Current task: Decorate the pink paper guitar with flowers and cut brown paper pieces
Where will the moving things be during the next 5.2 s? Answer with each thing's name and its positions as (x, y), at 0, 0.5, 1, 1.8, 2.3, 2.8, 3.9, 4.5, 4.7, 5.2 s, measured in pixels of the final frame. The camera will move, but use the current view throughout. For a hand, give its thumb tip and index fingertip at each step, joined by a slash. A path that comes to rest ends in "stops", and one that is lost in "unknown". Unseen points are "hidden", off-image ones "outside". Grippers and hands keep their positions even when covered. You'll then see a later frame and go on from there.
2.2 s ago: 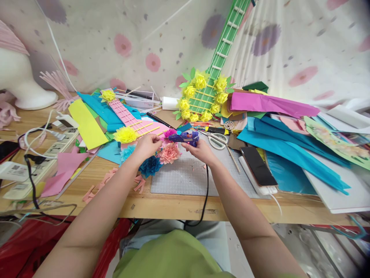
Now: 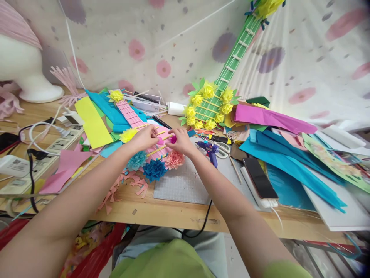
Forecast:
left hand: (157, 141)/(156, 135) (165, 142)/(165, 133) (167, 143)/(168, 138) (169, 143)/(171, 136) (177, 131)/(171, 137) (177, 130)/(172, 136) (163, 139)/(161, 135) (162, 144)/(159, 142) (163, 142)/(160, 141) (170, 143)/(166, 140)
right hand: (167, 143)/(168, 135) (175, 140)/(175, 138) (176, 140)/(176, 138) (177, 140)/(176, 138) (176, 140)/(176, 138) (176, 140)/(176, 138) (187, 140)/(187, 138) (244, 144)/(244, 143) (240, 151)/(241, 151) (204, 151)/(206, 151)

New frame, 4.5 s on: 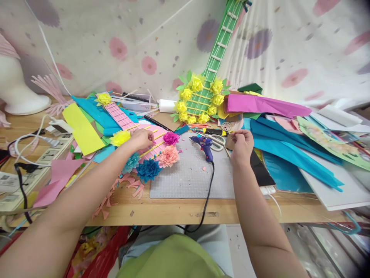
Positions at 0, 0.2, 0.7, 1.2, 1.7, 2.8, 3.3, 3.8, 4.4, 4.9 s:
blue hot glue gun: (205, 144) (205, 144) (204, 143) (201, 137) (187, 142) (184, 141) (209, 136) (204, 141) stops
left hand: (155, 144)/(152, 142) (155, 141)/(152, 141) (161, 142)/(158, 140) (160, 142)/(159, 143) (160, 144)/(159, 147) (160, 146)/(161, 147) (158, 137)/(156, 138) (155, 134)/(153, 134) (157, 142)/(155, 144) (155, 131)/(152, 128)
right hand: (236, 135)/(237, 134) (233, 142)/(235, 142) (198, 146)/(201, 146) (195, 142)/(195, 144) (180, 148)/(180, 145) (177, 148)/(177, 144) (201, 138)/(203, 142) (205, 138)/(216, 132) (167, 142)/(172, 129) (161, 136)/(162, 124)

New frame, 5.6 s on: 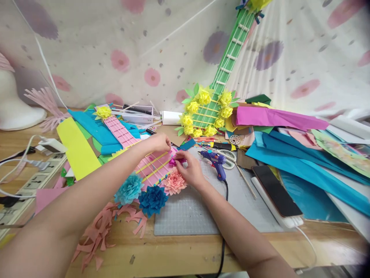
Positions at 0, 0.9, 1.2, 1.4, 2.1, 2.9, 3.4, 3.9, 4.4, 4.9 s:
left hand: (167, 151)/(169, 152) (175, 155)/(171, 153) (181, 151)/(173, 153) (183, 143)/(174, 154) (185, 142)/(176, 153) (177, 131)/(173, 139) (121, 148)/(118, 149) (116, 155)/(114, 156) (130, 147)/(126, 148) (145, 165)/(142, 166)
right hand: (178, 162)/(174, 156) (179, 161)/(175, 158) (179, 161)/(175, 157) (179, 161)/(175, 157) (180, 161)/(175, 157) (181, 161)/(176, 156) (197, 160)/(194, 156) (194, 170)/(192, 170) (194, 169)/(194, 171) (205, 170)/(200, 167)

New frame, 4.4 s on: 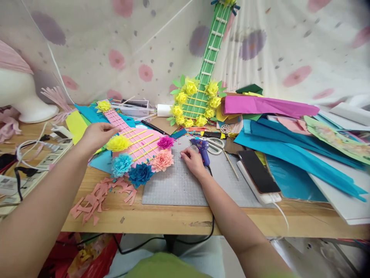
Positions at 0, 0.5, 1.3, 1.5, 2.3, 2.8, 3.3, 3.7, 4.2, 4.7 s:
white-handled scissors: (213, 144) (213, 144) (211, 143) (211, 143) (212, 130) (178, 150) (189, 139) (193, 137) (189, 145) (189, 136)
left hand: (121, 130)/(119, 133) (133, 145)/(131, 146) (171, 144)/(173, 137) (177, 143)/(176, 142) (149, 113)/(146, 118) (150, 142)/(146, 143) (159, 143)/(157, 140) (163, 147)/(162, 146) (166, 130)/(160, 132) (162, 143)/(159, 138)
right hand: (181, 154)/(181, 156) (184, 149)/(182, 149) (212, 147)/(216, 141) (211, 147)/(216, 143) (207, 138)/(203, 138) (180, 162)/(187, 152) (189, 143)/(195, 139) (195, 142)/(202, 137) (193, 151)/(195, 140) (194, 141)/(197, 136)

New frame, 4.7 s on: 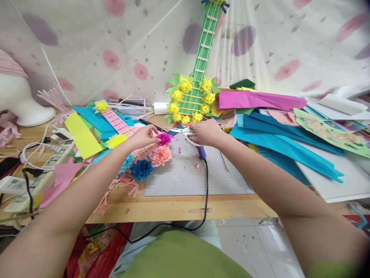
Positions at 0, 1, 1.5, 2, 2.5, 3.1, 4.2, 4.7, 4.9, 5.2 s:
white-handled scissors: (185, 132) (179, 141) (174, 143) (197, 120) (205, 127) (198, 130) (193, 132) (184, 137) (190, 126) (215, 133)
left hand: (161, 139)/(157, 135) (159, 130)/(156, 130) (147, 131)/(144, 130) (146, 132)/(142, 134) (167, 138)/(166, 139) (166, 136)/(165, 135) (166, 135)/(164, 135) (165, 126)/(162, 125) (146, 125)/(146, 124) (110, 137)/(111, 137)
right hand: (191, 136)/(193, 131) (184, 146)/(187, 138) (177, 146)/(179, 139) (199, 126)/(205, 124) (207, 133)/(213, 131) (201, 135)/(207, 133) (196, 136)/(202, 133) (189, 141)/(193, 135) (194, 130)/(199, 128) (213, 134)/(219, 132)

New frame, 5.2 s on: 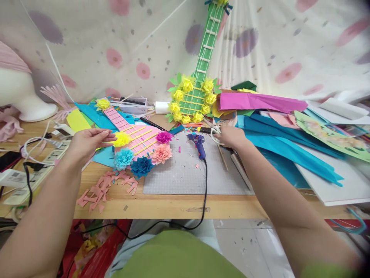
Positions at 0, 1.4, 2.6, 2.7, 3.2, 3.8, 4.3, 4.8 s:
white-handled scissors: (216, 133) (210, 147) stops
pink paper guitar with flowers: (138, 139) (129, 140) (133, 132) (134, 130) (137, 129) stops
left hand: (111, 133)/(112, 133) (103, 155)/(101, 162) unknown
right hand: (213, 134)/(220, 132) (165, 145)/(163, 143) (152, 157)/(157, 146) (151, 158)/(157, 148) (158, 158)/(164, 143) (161, 146)/(162, 139) (157, 152)/(154, 151) (163, 153)/(163, 148)

